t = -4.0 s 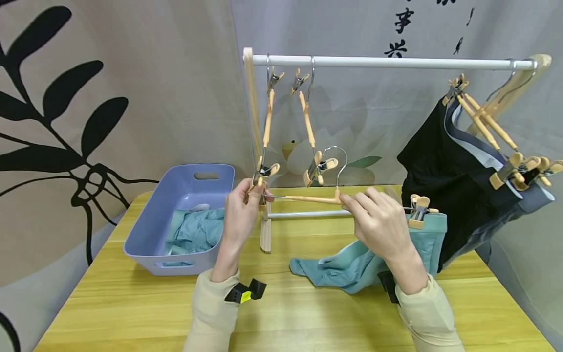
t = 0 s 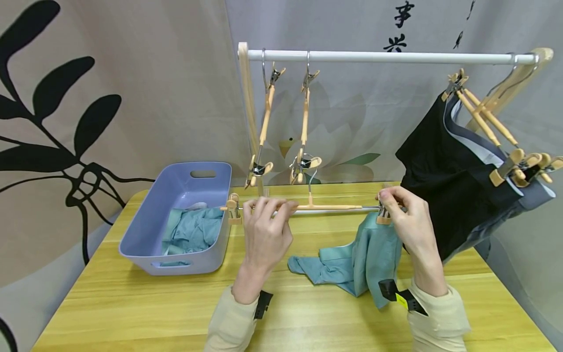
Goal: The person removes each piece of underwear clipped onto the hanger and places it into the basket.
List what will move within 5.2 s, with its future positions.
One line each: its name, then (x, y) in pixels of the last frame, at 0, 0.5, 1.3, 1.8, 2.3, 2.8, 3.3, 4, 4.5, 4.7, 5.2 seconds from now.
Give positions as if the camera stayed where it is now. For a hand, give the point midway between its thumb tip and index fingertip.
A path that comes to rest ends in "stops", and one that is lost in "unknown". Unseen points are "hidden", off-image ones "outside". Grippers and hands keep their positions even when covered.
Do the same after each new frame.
teal underwear: (362, 262) (362, 262) (349, 286) (349, 286) (349, 286) (349, 286) (355, 286) (353, 281) (328, 264) (312, 251) (258, 218)
wooden clip hanger: (311, 206) (311, 206) (310, 207) (313, 206) (319, 208) (330, 204) (334, 205) (335, 204) (339, 202) (341, 201) (344, 200)
left hand: (290, 205) (290, 205) (290, 205) (293, 205) (300, 207) (338, 237) (352, 287) (334, 270) (312, 249) (296, 237) (236, 208)
right hand: (372, 194) (373, 194) (375, 193) (347, 192) (332, 210) (342, 206) (345, 205) (348, 205) (350, 204) (353, 203) (356, 202)

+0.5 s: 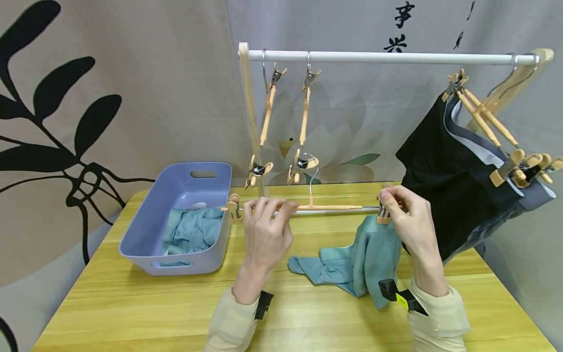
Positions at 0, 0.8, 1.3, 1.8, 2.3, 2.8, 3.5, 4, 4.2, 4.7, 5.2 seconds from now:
teal underwear: (362, 262) (350, 286) (350, 286) (350, 286) (350, 286) (355, 286) (353, 281) (328, 264) (312, 251) (258, 218) (199, 206)
wooden clip hanger: (311, 206) (310, 207) (313, 206) (320, 208) (330, 205) (334, 205) (336, 204) (339, 202) (342, 202) stops
left hand: (290, 205) (290, 205) (294, 205) (300, 207) (338, 238) (352, 287) (334, 270) (312, 250) (296, 237) (236, 209) (177, 198)
right hand: (373, 195) (376, 193) (348, 192) (332, 210) (343, 206) (345, 205) (348, 205) (351, 204) (353, 204) stops

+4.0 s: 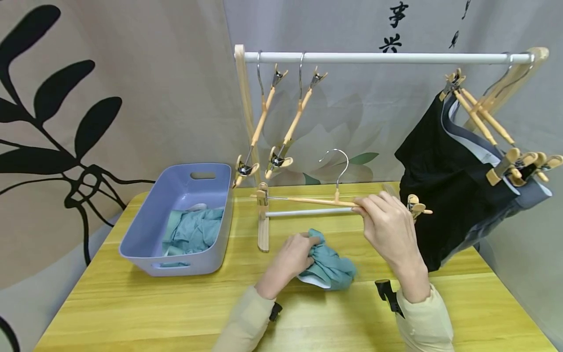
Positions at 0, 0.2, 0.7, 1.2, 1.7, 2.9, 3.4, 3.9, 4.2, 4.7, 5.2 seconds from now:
teal underwear: (326, 264) (310, 251) (255, 219) (197, 207) (188, 214) (194, 228) (182, 230) stops
wooden clip hanger: (337, 202) (339, 202) (342, 200) (342, 201) (340, 201) (340, 202) (343, 201) (345, 199) (348, 196) (365, 178) (401, 139)
left hand: (311, 250) (294, 238) (234, 209) (176, 199) (158, 205) (180, 210) (223, 195) (254, 175) (254, 175) (254, 179) (255, 179)
right hand: (348, 204) (351, 204) (354, 202) (353, 203) (352, 203) (352, 204) (354, 203) (357, 201) (362, 197) (383, 178) (420, 140)

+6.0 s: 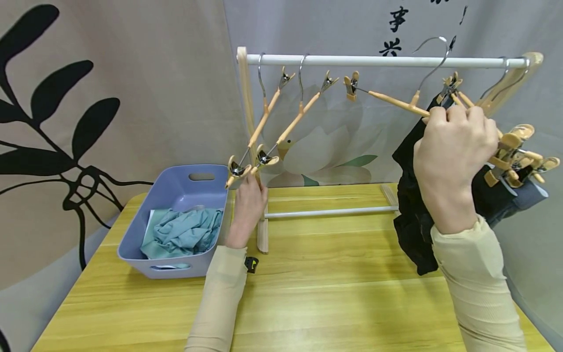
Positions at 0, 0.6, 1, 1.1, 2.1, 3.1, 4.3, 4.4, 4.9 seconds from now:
wooden clip hanger: (412, 108) (396, 111) (386, 117) (385, 117) (355, 118) (318, 117) (313, 115) stops
right hand: (437, 113) (419, 119) (408, 124) (406, 124) (372, 123) (322, 126) (320, 156) (325, 156) (361, 144)

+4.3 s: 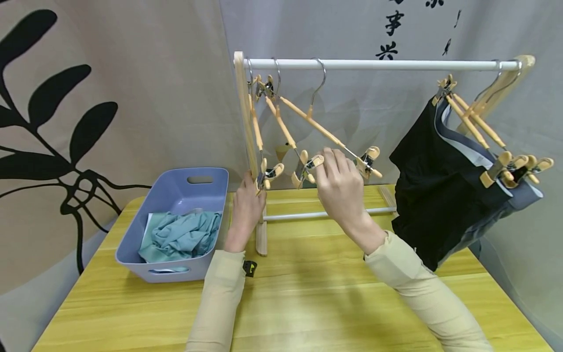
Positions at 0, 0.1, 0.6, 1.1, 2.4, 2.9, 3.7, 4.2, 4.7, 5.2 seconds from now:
black underwear: (437, 191) (437, 191) (437, 191) (437, 191) (423, 191) (423, 190) (421, 190) (418, 190) (416, 191) (413, 196)
wooden clip hanger: (465, 120) (465, 120) (465, 120) (465, 120) (466, 117) (467, 116) (468, 115) (464, 114) (459, 119) (454, 127)
right hand: (318, 159) (323, 158) (358, 146) (413, 120) (473, 130) (477, 130) (480, 131) (480, 132) (478, 138) (471, 143)

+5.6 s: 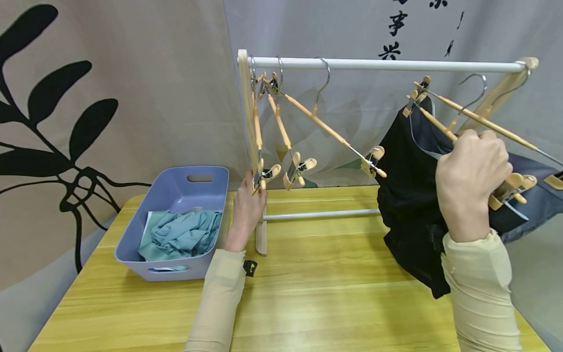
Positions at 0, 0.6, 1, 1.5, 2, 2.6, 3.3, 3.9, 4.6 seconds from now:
black underwear: (415, 200) (410, 203) (405, 203) (395, 204) (384, 211) (368, 218) (355, 226) (349, 231) (348, 234)
wooden clip hanger: (448, 133) (437, 136) (428, 136) (416, 137) (402, 141) (381, 154) (360, 166) (356, 174) (355, 180)
right hand: (462, 149) (450, 151) (442, 150) (427, 144) (414, 147) (393, 158) (376, 172) (373, 179) (373, 183)

